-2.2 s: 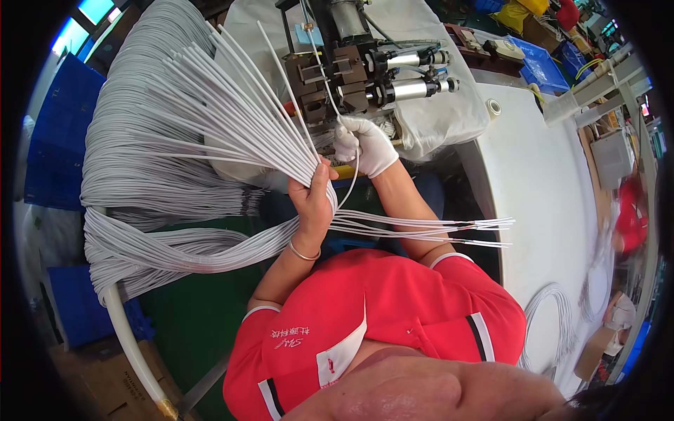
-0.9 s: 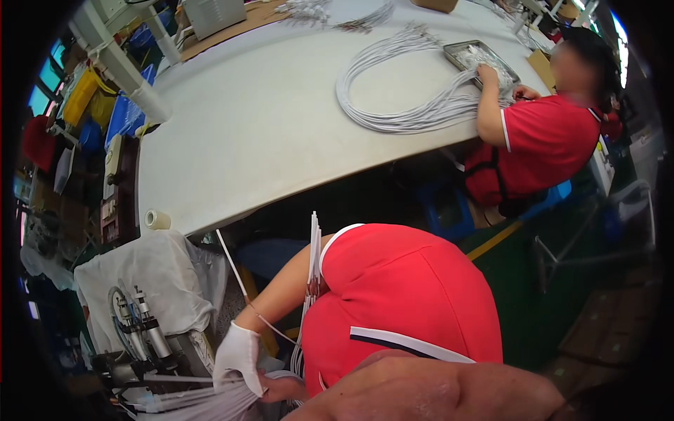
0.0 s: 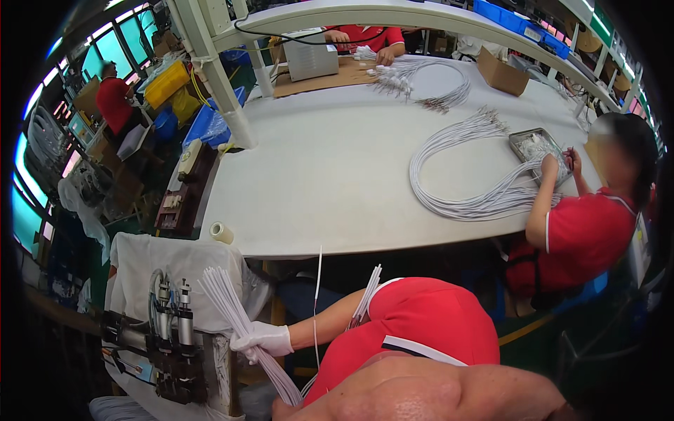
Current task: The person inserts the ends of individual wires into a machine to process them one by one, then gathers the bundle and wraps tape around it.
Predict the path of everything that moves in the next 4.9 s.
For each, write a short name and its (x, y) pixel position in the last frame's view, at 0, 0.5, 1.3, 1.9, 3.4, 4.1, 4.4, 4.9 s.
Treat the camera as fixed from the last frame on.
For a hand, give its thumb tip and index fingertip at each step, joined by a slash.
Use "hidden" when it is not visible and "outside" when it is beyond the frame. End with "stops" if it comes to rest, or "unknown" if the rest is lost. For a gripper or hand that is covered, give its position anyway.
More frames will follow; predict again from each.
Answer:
bundle of white wires: (269, 363) (270, 342) (285, 333) (290, 335) (294, 344) (297, 346) (296, 350) (290, 343)
left hand: (305, 399)/(292, 387) (302, 371)/(291, 361) (310, 361)/(303, 357) (312, 363)/(305, 358) (314, 355)/(308, 354) (314, 356)/(307, 355) (313, 367)/(290, 360) (304, 361)/(289, 358)
right hand: (234, 345)/(240, 347) (241, 303)/(242, 308) (251, 281)/(256, 295) (259, 268)/(260, 286) (258, 305)/(253, 315) (259, 305)/(257, 316) (262, 288)/(258, 298) (256, 281)/(255, 294)

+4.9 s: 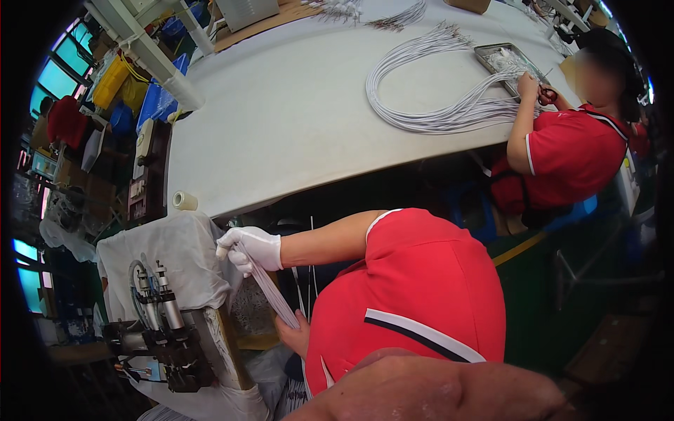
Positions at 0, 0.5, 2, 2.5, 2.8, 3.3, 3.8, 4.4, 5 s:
bundle of white wires: (276, 299) (268, 325) (301, 287) (278, 327) (264, 359) (258, 389) (264, 382) (257, 395) (250, 395)
single white wire: hidden hidden hidden hidden hidden (238, 376) (250, 363) (210, 364) (204, 363)
left hand: (298, 314)/(283, 314) (295, 330)/(294, 328) (302, 300)/(295, 301) (297, 319)/(289, 320) (287, 344)/(279, 344) (270, 367)/(262, 364) (281, 360)/(270, 355) (256, 379)/(255, 375) (249, 380)/(246, 375)
right hand: (222, 242)/(224, 255) (218, 247)/(209, 272) (394, 31)/(394, 28) (356, 19)/(355, 17) (235, 254)/(229, 248) (259, 380)/(258, 377) (264, 365)/(267, 364) (211, 362)/(222, 367) (203, 359)/(214, 363)

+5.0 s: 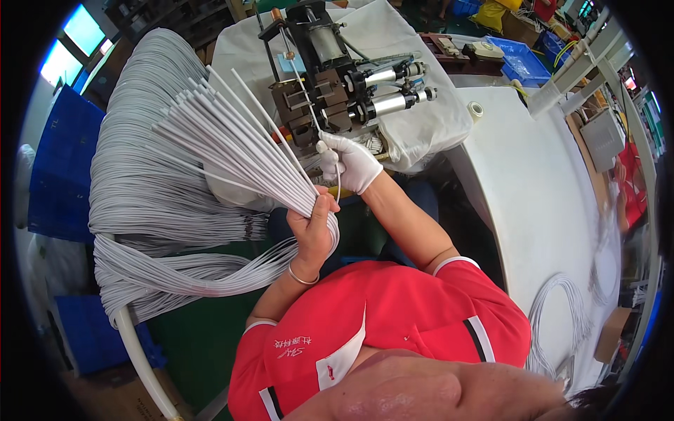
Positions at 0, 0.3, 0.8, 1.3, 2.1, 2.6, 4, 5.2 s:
bundle of white wires: (295, 195) (295, 193) (287, 185) (292, 176) (290, 181) (272, 171) (286, 183) (272, 174)
single white wire: (320, 134) (318, 130) (317, 130) (405, 223) (410, 198) (400, 199) (414, 216) hidden
single white wire: hidden hidden hidden (320, 143) (315, 127) (333, 117) (418, 229) hidden
left hand: (322, 196)/(326, 192) (321, 194)/(325, 191) (310, 186)/(314, 180) (317, 182)/(318, 179) (310, 177)/(311, 175) (292, 171)/(298, 170) (309, 184)/(311, 179) (298, 173)/(304, 179)
right hand: (326, 132)/(323, 146) (323, 130)/(323, 142) (323, 131)/(315, 143) (320, 147)/(316, 153) (321, 126)/(318, 137) (332, 118)/(318, 139) (322, 135)/(325, 155) (333, 150)/(320, 168)

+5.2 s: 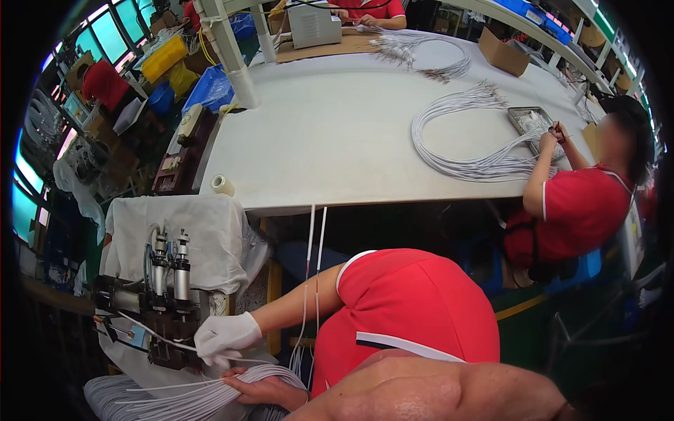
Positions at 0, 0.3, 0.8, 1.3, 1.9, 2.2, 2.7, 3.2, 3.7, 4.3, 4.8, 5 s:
bundle of white wires: (219, 393) (235, 379) (271, 326) (296, 313) (296, 308) (295, 305) (304, 294) (305, 304) stops
left hand: (223, 374)/(231, 370) (249, 363)/(253, 360) (296, 332)/(284, 327) (322, 343)/(308, 337) (324, 339)/(314, 337) (324, 340)/(315, 340) (323, 307)/(315, 300) (325, 314)/(318, 311) stops
right hand: (203, 354)/(218, 365) (237, 336)/(245, 345) (240, 327)/(244, 325) (255, 275)/(268, 283) (252, 243)/(259, 254) (255, 238)/(263, 259) (270, 258)/(281, 272) (269, 274)/(277, 285) stops

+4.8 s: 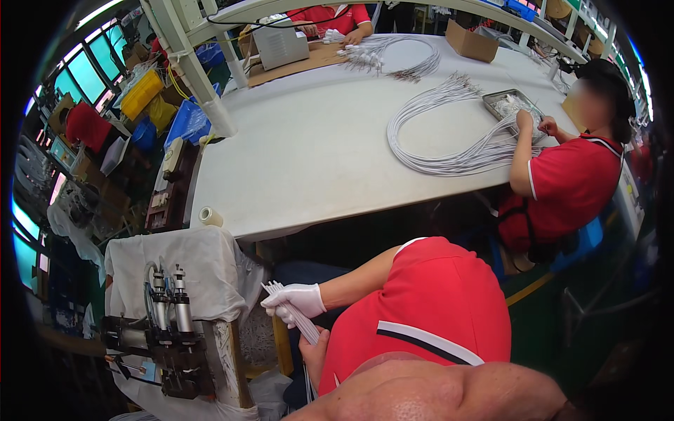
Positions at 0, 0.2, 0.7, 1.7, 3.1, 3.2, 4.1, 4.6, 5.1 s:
bundle of white wires: (304, 324) (304, 324) (304, 325) (283, 364) (313, 345) (311, 339) (287, 346) (260, 396) (251, 410)
single white wire: hidden hidden hidden hidden hidden hidden hidden (267, 378) (241, 353)
left hand: (325, 331)/(320, 330) (326, 330)/(319, 330) (325, 331)/(319, 330) (309, 359)/(300, 356) (329, 357)/(315, 356) (328, 348)/(315, 349) (306, 345)/(297, 345) (287, 373)/(283, 368) (255, 395)/(255, 391)
right hand: (265, 302)/(274, 311) (265, 302)/(274, 312) (264, 302)/(273, 311) (247, 353)/(231, 352) (323, 248)/(321, 247) (325, 251)/(322, 250) (319, 248)/(318, 247) (288, 378)/(284, 374) (245, 357)/(253, 362)

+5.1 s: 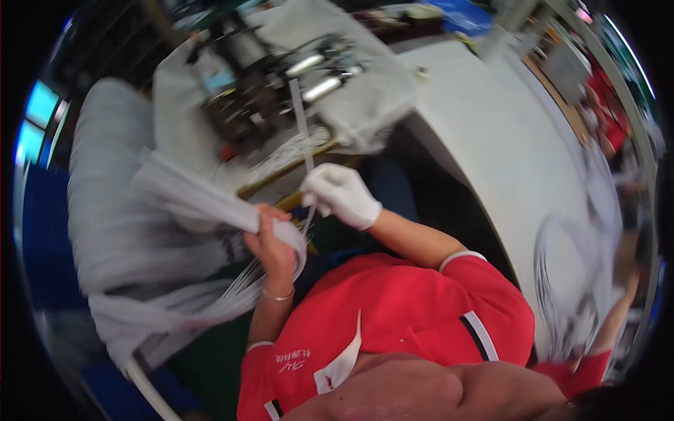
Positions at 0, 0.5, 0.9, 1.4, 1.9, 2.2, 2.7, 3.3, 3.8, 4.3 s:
bundle of white wires: (240, 215) (229, 201) (221, 194) (217, 190) (212, 186) (219, 186) (225, 194) (222, 187) (320, 171) (368, 204)
single white wire: (311, 174) (271, 158) (258, 152) (250, 144) (249, 142) (294, 193) (352, 186) (372, 179) hidden hidden
single white wire: hidden hidden hidden hidden hidden (227, 165) (262, 148) (267, 147) hidden hidden
left hand: (263, 211)/(266, 208) (253, 196)/(253, 190) (246, 191)/(246, 182) (242, 185)/(242, 176) (239, 182)/(239, 172) (245, 180)/(243, 176) (245, 187)/(246, 183) (252, 184)/(249, 185) (325, 200)/(319, 185) (356, 211)/(354, 198)
right hand: (311, 181)/(307, 191) (275, 161)/(272, 178) (262, 152)/(265, 168) (254, 140)/(256, 155) (254, 141)/(254, 155) (280, 137)/(270, 155) (265, 150)/(268, 163) (265, 160)/(267, 166) (344, 192)/(346, 170) (399, 168)/(396, 179)

